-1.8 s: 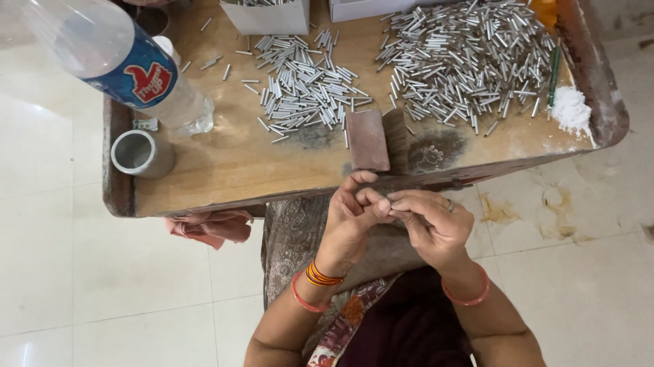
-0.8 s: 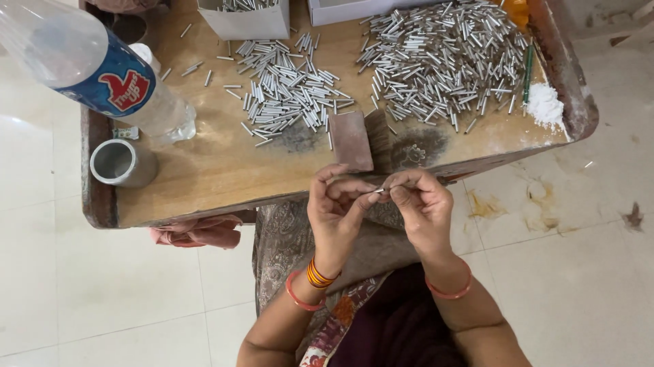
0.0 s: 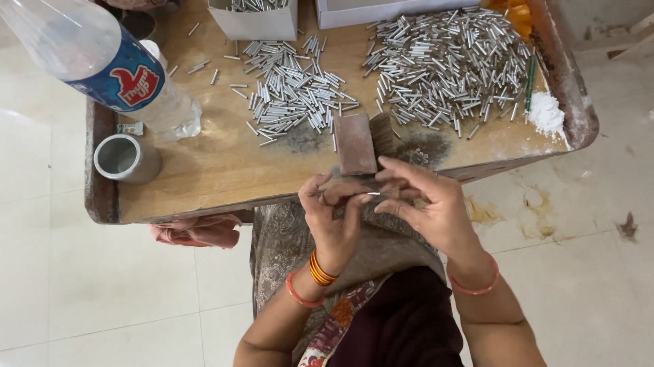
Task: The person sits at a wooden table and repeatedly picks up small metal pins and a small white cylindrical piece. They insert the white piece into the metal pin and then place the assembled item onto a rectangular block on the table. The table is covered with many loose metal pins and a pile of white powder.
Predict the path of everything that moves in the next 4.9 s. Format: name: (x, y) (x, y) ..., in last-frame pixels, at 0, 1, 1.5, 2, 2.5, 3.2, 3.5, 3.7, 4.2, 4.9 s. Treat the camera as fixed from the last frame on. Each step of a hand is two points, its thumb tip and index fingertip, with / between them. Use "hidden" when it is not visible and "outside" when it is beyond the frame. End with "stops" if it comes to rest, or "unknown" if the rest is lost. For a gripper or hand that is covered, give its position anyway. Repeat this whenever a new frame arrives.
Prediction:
small silver metal tube: (373, 194) (360, 199) hidden hidden hidden hidden hidden hidden hidden hidden
left hand: (363, 192)/(329, 176) (355, 200)/(318, 177) (350, 200)/(320, 174) (382, 191)/(352, 149) (376, 169)/(369, 138) (384, 157)/(381, 144) (384, 161)/(380, 131) (382, 170)/(377, 130) (397, 196)/(376, 155) (339, 179)/(335, 172)
right hand: (380, 204)/(379, 174) (372, 204)/(371, 195) (357, 220)/(365, 178) (414, 156)/(426, 130) (419, 155)/(424, 119) (389, 160)/(392, 147) (412, 160)/(416, 150) (416, 174)/(418, 155) (406, 195)/(410, 185) (408, 177)/(408, 176)

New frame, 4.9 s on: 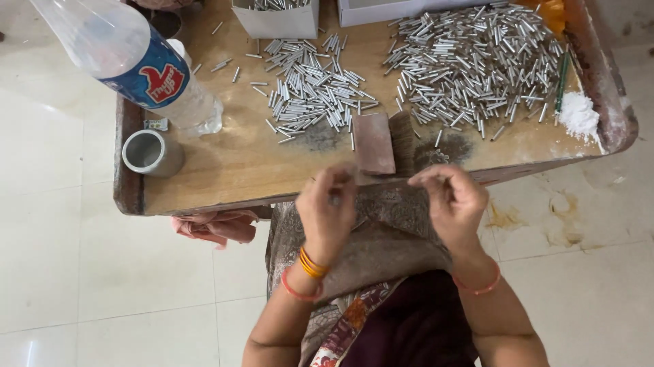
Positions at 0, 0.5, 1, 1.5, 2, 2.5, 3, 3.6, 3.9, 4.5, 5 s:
small silver metal tube: hidden hidden (396, 195) (392, 199) (389, 200) (387, 205) (382, 211) hidden hidden hidden hidden
small silver metal tube: hidden hidden (344, 180) (344, 180) (344, 180) (344, 180) (344, 180) (344, 180) (344, 180) (346, 163) (306, 143)
left hand: (351, 177)/(347, 170) (319, 118)/(318, 118) (389, 199)/(362, 170) (381, 199)/(349, 181) (378, 203)/(342, 182) (376, 206)/(342, 186) (375, 210)/(343, 194) (369, 204)/(341, 190) (284, 186)/(273, 184) (342, 170)/(340, 153) (401, 177)/(397, 128)
right hand: (423, 175)/(423, 175) (429, 157)/(431, 155) (410, 193)/(409, 189) (403, 198)/(408, 189) (396, 209)/(395, 198) (394, 209)/(394, 196) (392, 214)/(390, 207) (381, 215)/(381, 196) (441, 159)/(442, 150) (403, 190)/(412, 142) (479, 162)/(461, 114)

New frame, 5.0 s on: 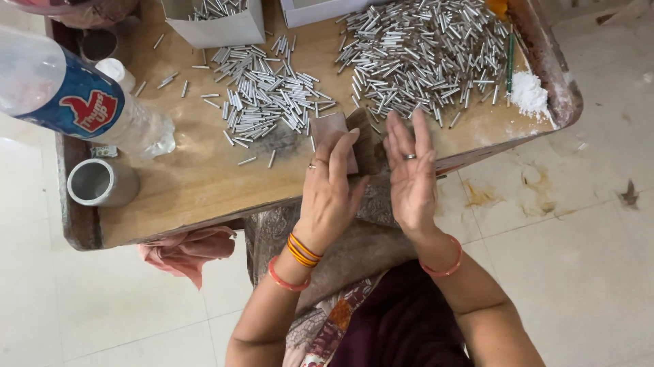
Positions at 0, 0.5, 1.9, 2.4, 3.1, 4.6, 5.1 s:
small silver metal tube: (272, 159) (272, 159) (272, 159) (272, 159) (249, 163) hidden hidden
left hand: (364, 178)/(351, 130) (348, 175)/(352, 150) (352, 200)/(345, 189) (355, 201)/(335, 172) (265, 160)/(253, 151) (269, 128)/(262, 117) (276, 119)/(270, 108)
right hand: (435, 158)/(416, 109) (376, 175)/(371, 162) (401, 174)/(403, 168) (362, 226)/(371, 200) (402, 149)/(403, 148) unknown

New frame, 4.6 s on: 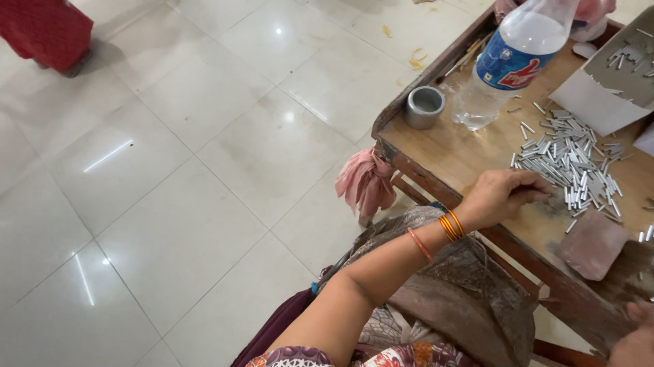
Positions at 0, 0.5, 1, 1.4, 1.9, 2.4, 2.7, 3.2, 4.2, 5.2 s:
small silver metal tube: hidden hidden hidden (560, 288) (546, 325) (537, 312) (531, 308) (532, 313) (642, 296) hidden
left hand: (544, 198)/(548, 187) (543, 196)/(548, 186) (543, 198)/(547, 191) (544, 284)/(554, 279) (530, 322)/(528, 274) (517, 304)/(515, 268) (511, 300)/(506, 262) (511, 303)/(505, 259) (562, 291)/(601, 246) (572, 275)/(597, 260)

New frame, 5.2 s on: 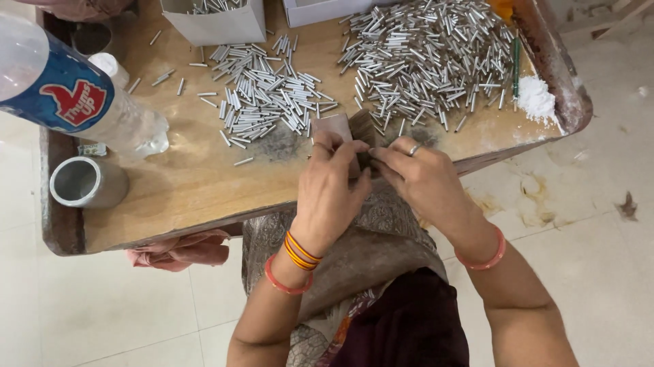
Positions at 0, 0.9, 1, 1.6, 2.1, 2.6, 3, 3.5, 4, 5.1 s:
small silver metal tube: (243, 161) (243, 161) (243, 161) (243, 161) (243, 161) (306, 191) (360, 217) (361, 220) (350, 224) (344, 236)
left hand: (364, 171)/(362, 145) (375, 178)/(364, 136) (375, 179)/(363, 137) (377, 208)/(346, 166) (355, 219)/(341, 191) (261, 164)/(256, 162) (358, 218)/(337, 192) (357, 220)/(312, 194) (345, 217)/(306, 204) (342, 229)/(303, 209)
right hand: (381, 168)/(376, 153) (407, 169)/(408, 158) (405, 170)/(408, 157) (387, 214)/(388, 207) (370, 218)/(369, 214) (399, 162)/(401, 160) (381, 211)/(380, 209) (373, 213)/(374, 210) (361, 227)/(360, 218) (354, 239)/(352, 229)

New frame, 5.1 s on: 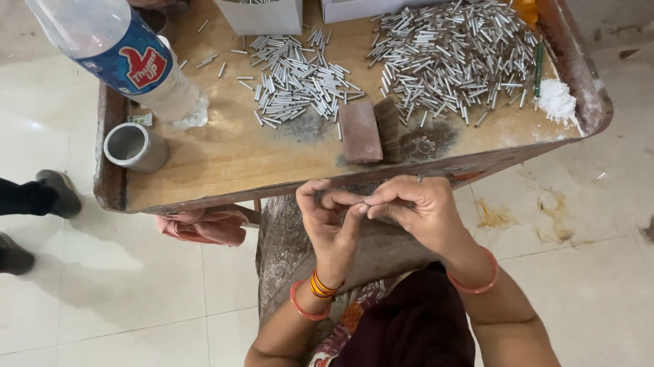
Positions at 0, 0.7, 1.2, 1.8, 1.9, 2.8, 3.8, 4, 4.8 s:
small silver metal tube: (366, 205) (376, 196) hidden hidden hidden hidden hidden hidden hidden
left hand: (363, 202)/(328, 181) (361, 196)/(338, 179) (386, 161)/(379, 112) (385, 148)/(389, 124) (388, 147)/(391, 124) (396, 156)/(389, 122) (377, 189)/(365, 163) (356, 173)/(349, 159) (377, 184)/(375, 170)
right hand: (373, 211)/(372, 201) (393, 189)/(390, 178) (421, 156)/(419, 117) (403, 149)/(399, 137) (402, 146)/(397, 135) (427, 160)/(428, 140) (390, 195)/(389, 186) (400, 171)/(398, 169) (406, 177)/(404, 174)

